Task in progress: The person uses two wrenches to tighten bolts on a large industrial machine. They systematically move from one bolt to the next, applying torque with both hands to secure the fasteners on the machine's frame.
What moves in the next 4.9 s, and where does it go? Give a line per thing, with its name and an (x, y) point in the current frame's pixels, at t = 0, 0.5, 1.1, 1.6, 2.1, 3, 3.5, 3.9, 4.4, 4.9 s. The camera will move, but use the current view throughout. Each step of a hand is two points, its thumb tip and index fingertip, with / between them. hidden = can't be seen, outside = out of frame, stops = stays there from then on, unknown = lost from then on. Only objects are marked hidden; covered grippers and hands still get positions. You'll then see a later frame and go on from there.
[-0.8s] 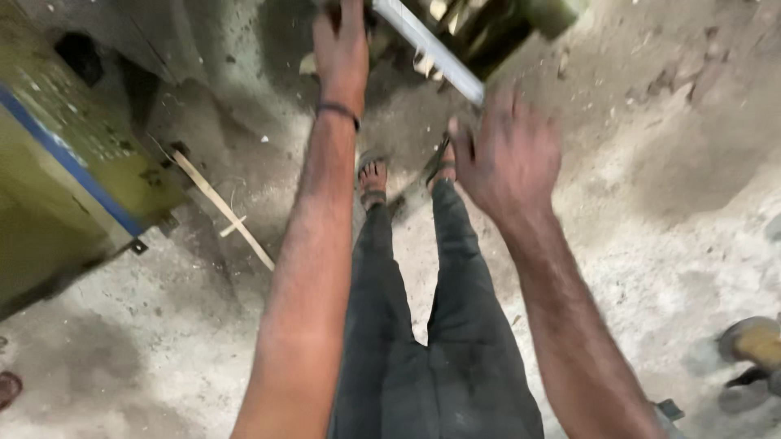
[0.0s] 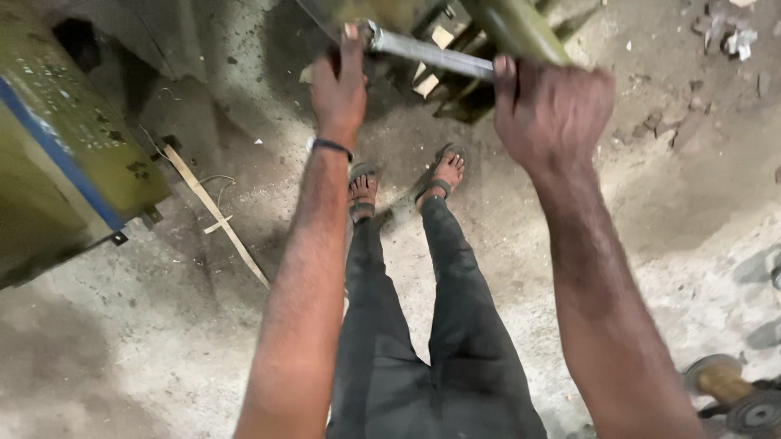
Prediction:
silver combination wrench: (449, 59) (448, 104) (463, 64) (460, 76) (457, 90) (449, 76) (444, 69) (457, 39) (445, 24) (444, 56)
left hand: (352, 21)/(359, 60) (360, 20)/(359, 42) (366, 47)/(372, 64) unknown
right hand: (510, 65)/(524, 94) (458, 160)/(490, 139) (518, 57)/(543, 85) (516, 69)/(520, 69) (466, 140)/(503, 117) (529, 46)/(532, 35) (478, 125)/(519, 97) (522, 21)/(540, 44) (519, 19)/(525, 13) (489, 106)/(514, 85)

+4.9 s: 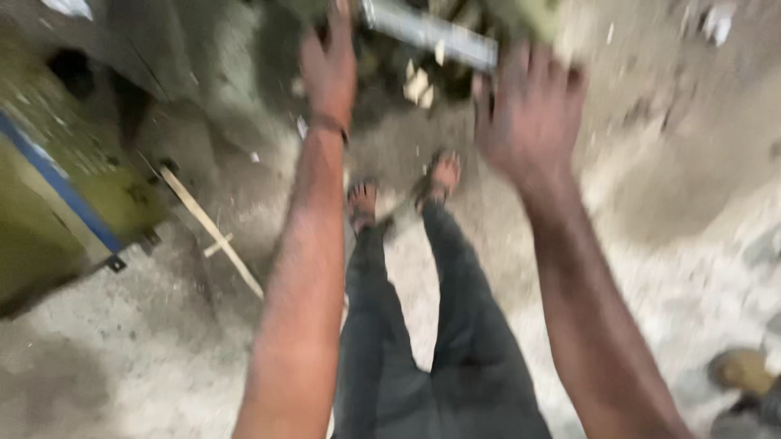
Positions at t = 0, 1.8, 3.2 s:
silver combination wrench: (439, 37) hidden outside
left hand: outside/(339, 29) (341, 5)/(348, 22) (247, 168)/(249, 168)
right hand: (488, 82)/(511, 59) (475, 91)/(508, 57) outside

